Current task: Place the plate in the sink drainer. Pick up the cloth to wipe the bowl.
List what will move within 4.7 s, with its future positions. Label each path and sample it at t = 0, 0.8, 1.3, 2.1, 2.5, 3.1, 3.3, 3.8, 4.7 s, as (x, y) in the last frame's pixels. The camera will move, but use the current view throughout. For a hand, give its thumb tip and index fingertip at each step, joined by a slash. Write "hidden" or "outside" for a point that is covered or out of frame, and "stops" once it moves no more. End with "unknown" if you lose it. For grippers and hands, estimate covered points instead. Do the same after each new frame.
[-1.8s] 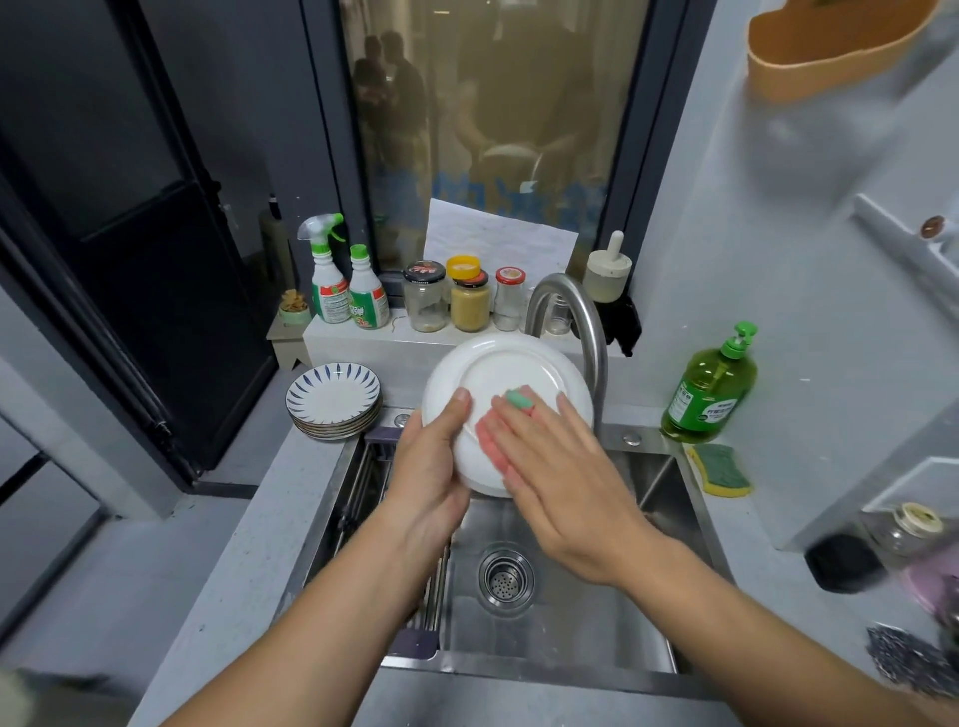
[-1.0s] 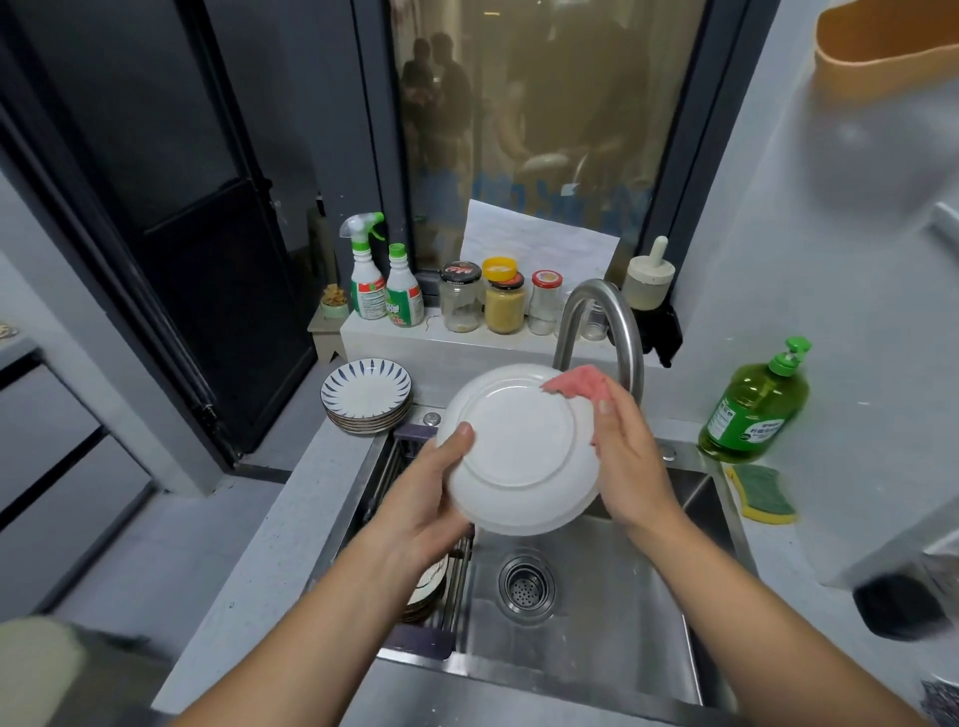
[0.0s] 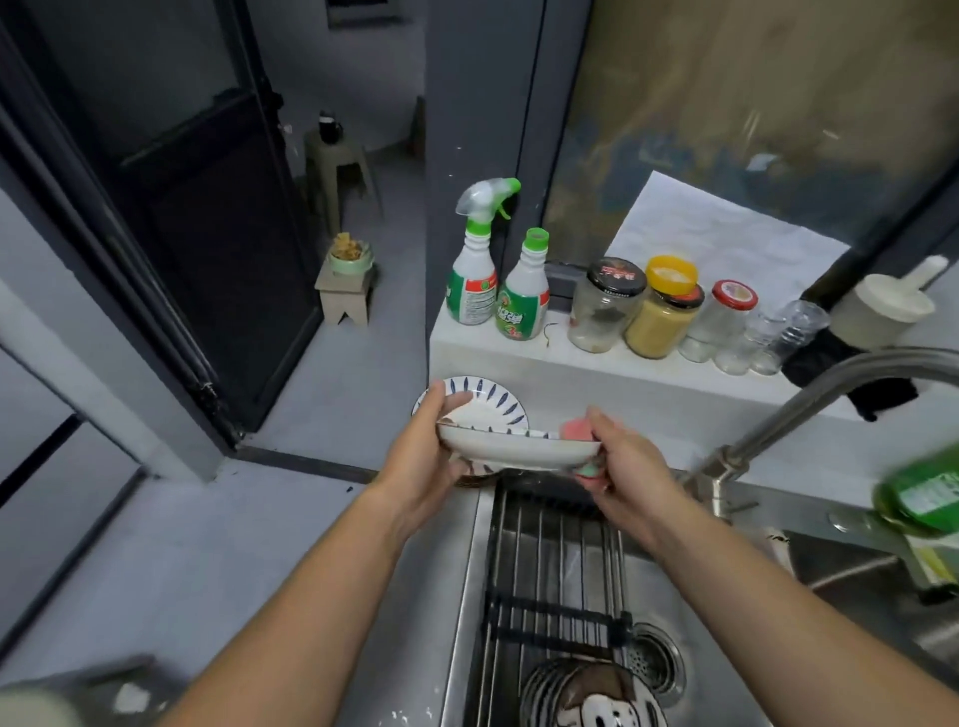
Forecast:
white plate with blue rim pattern: (517, 445) (466, 418) stops
pink and green cloth: (580, 442) (511, 392) (522, 395) (603, 499) (692, 690) (680, 714) (680, 719) outside outside
brown and white Snoopy bowl: (607, 705) (607, 705) (607, 705) (607, 705) (607, 705) (588, 715) (594, 718) (650, 684) (937, 664)
left hand: (440, 386)/(476, 403) (424, 371)/(431, 395) (421, 377)/(432, 381) (472, 441)/(473, 433) (538, 647)/(559, 657) (587, 702)/(562, 662) (578, 696)/(576, 655) (640, 652)/(654, 608) outside
right hand: (588, 412)/(571, 430) (524, 389)/(503, 397) (543, 390)/(527, 396) (611, 474)/(597, 484) (690, 652)/(686, 688) (677, 704)/(664, 720) (678, 706)/outside (775, 685)/(742, 690) outside

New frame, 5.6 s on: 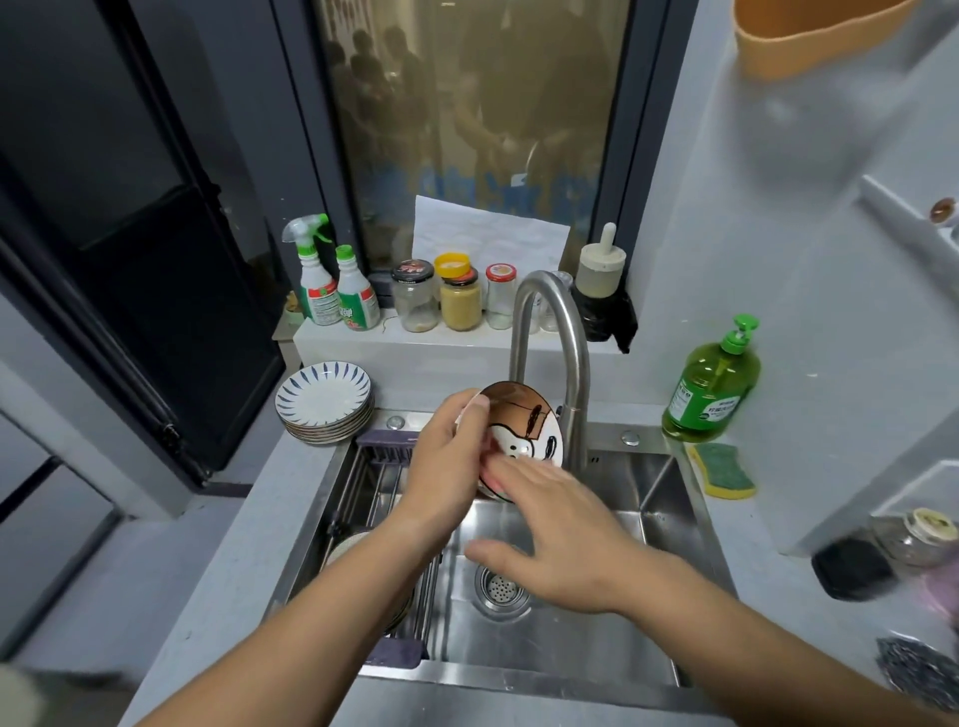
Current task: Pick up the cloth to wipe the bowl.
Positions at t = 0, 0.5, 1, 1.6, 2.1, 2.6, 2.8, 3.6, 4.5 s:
pink and green cloth: (490, 450) (486, 465) (527, 508) (518, 516) (510, 520) (520, 497) (606, 512) (575, 427) (542, 432)
brown and white Snoopy bowl: (514, 435) (512, 446) (510, 463) (499, 491) (509, 496) (517, 506) (532, 473) (510, 478) (488, 443)
left hand: (486, 396)/(499, 422) (475, 410)/(500, 423) (496, 427)/(529, 457) (442, 423)/(551, 472) (445, 420)/(561, 493) (462, 421)/(561, 490) (459, 415)/(529, 444) (510, 489)/(495, 452) (494, 444)/(468, 420)
right hand: (465, 538)/(471, 461) (475, 553)/(473, 488) (485, 522)/(485, 509) (483, 555)/(509, 555) (510, 559)/(509, 538) (520, 561)/(510, 504) (538, 500)/(531, 490) (560, 434)/(559, 418) (537, 438)/(527, 387)

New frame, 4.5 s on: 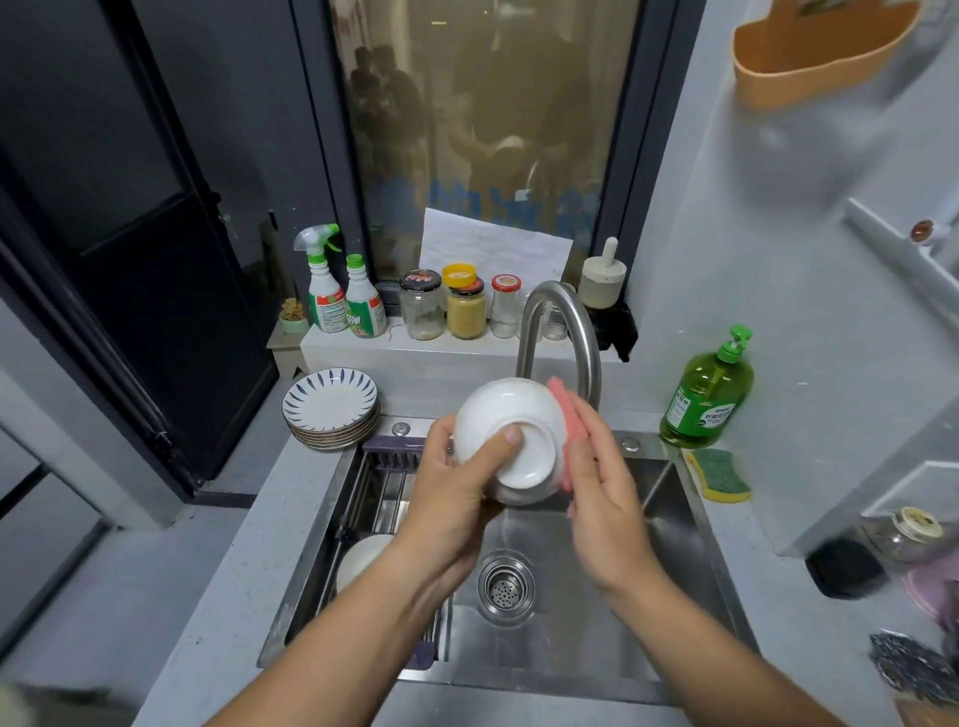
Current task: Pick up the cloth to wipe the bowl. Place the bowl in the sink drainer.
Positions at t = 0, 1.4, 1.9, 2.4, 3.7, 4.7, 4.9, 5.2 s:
pink and green cloth: (568, 427) (542, 391) (535, 406) (490, 420) (459, 397) (471, 380) (462, 393) (450, 476)
brown and white Snoopy bowl: (512, 439) (497, 421) (530, 466) (472, 469) (440, 409) (450, 401) stops
left hand: (523, 438)/(493, 417) (512, 408)/(502, 402) (518, 443)/(520, 433) (466, 449)/(480, 443) (436, 430)/(430, 392) (454, 424)/(441, 392) (447, 426)/(429, 398) (390, 450)/(395, 459)
right hand: (564, 432)/(553, 386) (517, 399)/(518, 355) (527, 425)/(504, 396) (512, 432)/(484, 406) (451, 394)/(460, 387) (473, 382)/(474, 369) (468, 396)/(460, 381) (461, 463)/(441, 453)

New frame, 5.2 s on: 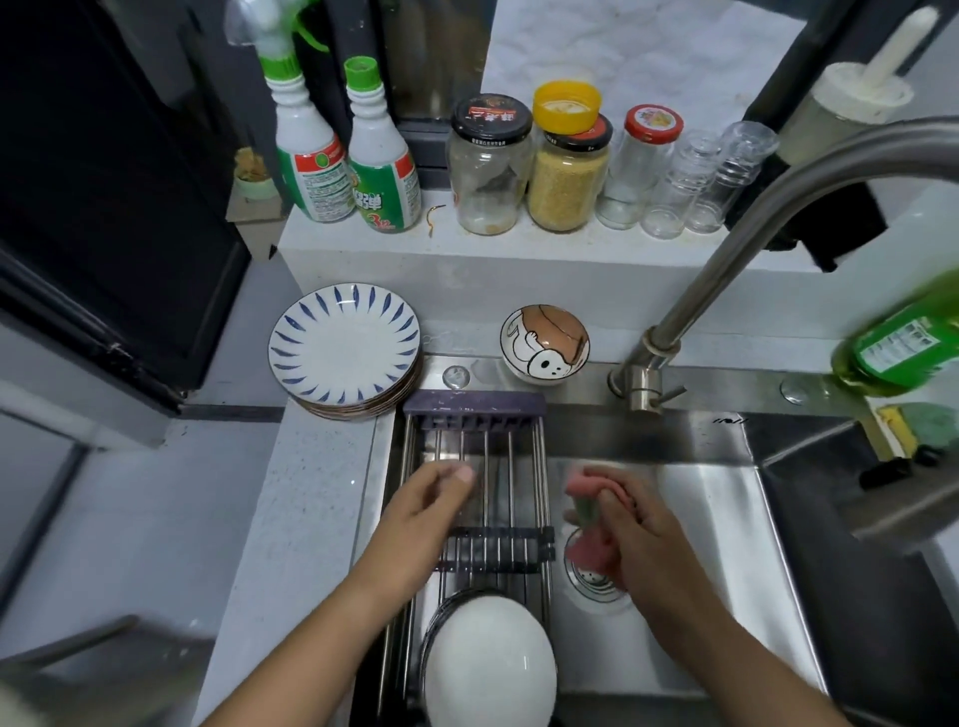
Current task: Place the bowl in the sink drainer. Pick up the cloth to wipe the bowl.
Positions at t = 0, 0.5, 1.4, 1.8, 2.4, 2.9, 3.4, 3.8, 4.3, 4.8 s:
pink and green cloth: (593, 522) (574, 689) (762, 720) outside outside outside outside outside outside outside
white ribbed bowl: (489, 664) (489, 689) (616, 676) (824, 660) outside outside outside outside outside outside
left hand: (476, 471)/(479, 474) (435, 678)/(462, 639) (578, 656)/(584, 574) (906, 722)/(888, 561) outside outside outside outside outside unknown
right hand: (602, 490)/(576, 483) (561, 652)/(532, 663) (765, 643)/(728, 650) outside outside outside outside outside outside outside

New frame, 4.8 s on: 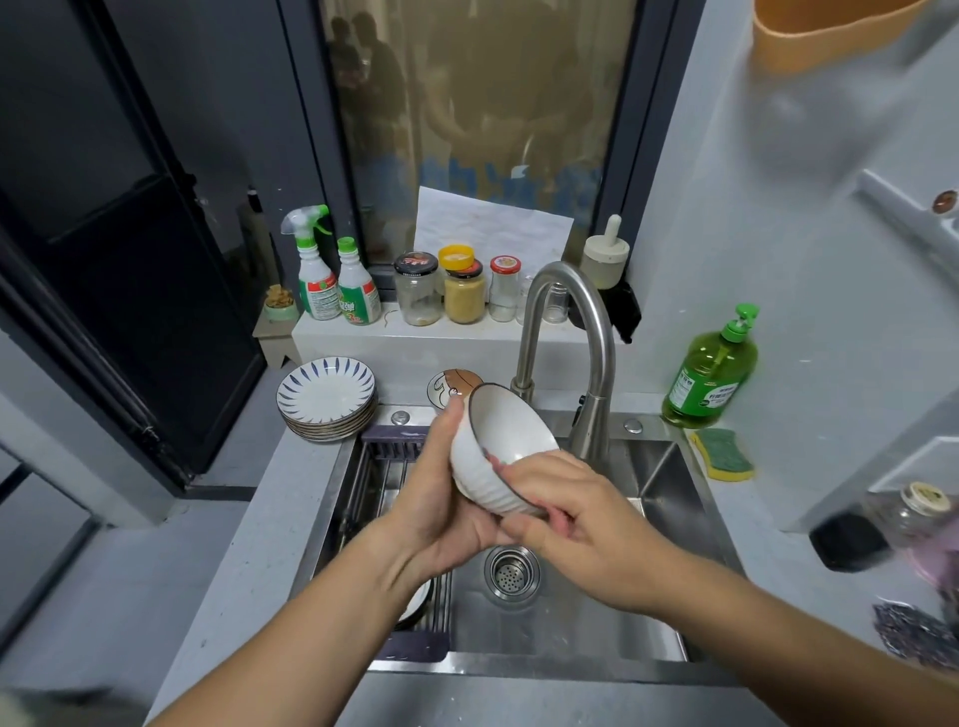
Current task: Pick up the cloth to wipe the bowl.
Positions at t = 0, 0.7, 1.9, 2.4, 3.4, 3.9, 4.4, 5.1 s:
pink and green cloth: (550, 510) (532, 511) (611, 392) (519, 382) (552, 355) (552, 349) (562, 338) (532, 387)
white ribbed bowl: (505, 450) (517, 499) (527, 435) (524, 426) (556, 418) (531, 390) (524, 369) (517, 411)
left hand: (481, 405)/(552, 454) (488, 421)/(569, 488) (527, 462)/(505, 406) (540, 418)/(507, 386) (560, 448)/(548, 378) (535, 400)/(523, 378) (550, 397)/(526, 378) (515, 399)/(536, 397)
right hand: (500, 513)/(507, 510) (538, 563)/(528, 512) (590, 394)/(590, 363) (552, 382)/(525, 346) (545, 357)/(521, 347) (563, 331)/(542, 314) (542, 352)/(543, 315) (542, 396)/(534, 351)

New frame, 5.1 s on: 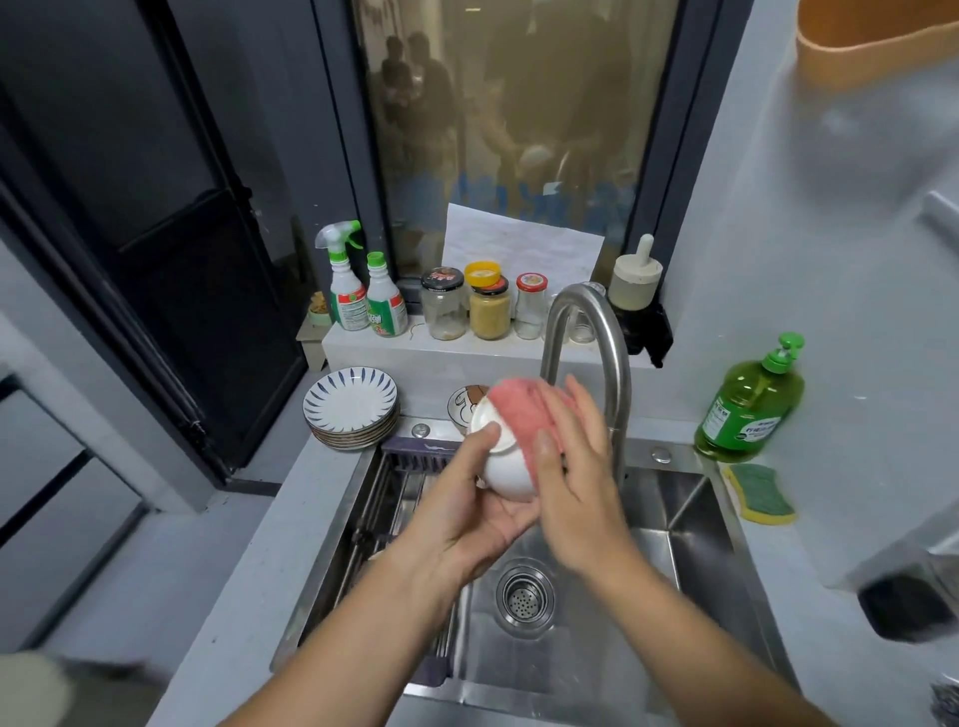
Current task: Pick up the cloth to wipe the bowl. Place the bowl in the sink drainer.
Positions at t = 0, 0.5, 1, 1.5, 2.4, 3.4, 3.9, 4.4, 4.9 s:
pink and green cloth: (527, 420) (496, 453) (471, 420) (497, 388) (493, 379) (428, 563) (436, 560) (492, 515) (604, 454)
white ribbed bowl: (508, 445) (451, 439) (425, 412) (457, 387) (460, 392) (453, 403) (453, 403) (453, 403) hidden
white Snoopy bowl: (406, 615) (406, 615) (406, 615) hidden hidden (395, 602) (393, 581) (429, 519) (511, 449)
left hand: (512, 430)/(537, 427) (455, 458)/(449, 439) (430, 405)/(421, 393) (461, 417)/(456, 375) (471, 426)/(455, 387) (355, 558)/(370, 554) (364, 538)/(367, 527) (383, 491)/(398, 474) (509, 441)/(502, 402)
right hand: (537, 430)/(533, 382) (501, 419)/(490, 394) (450, 385)/(449, 389) (498, 384)/(489, 376) (493, 383)/(492, 372) (431, 551)/(423, 545) (440, 543)/(429, 539) (495, 484)/(476, 476) (610, 439)/(590, 426)

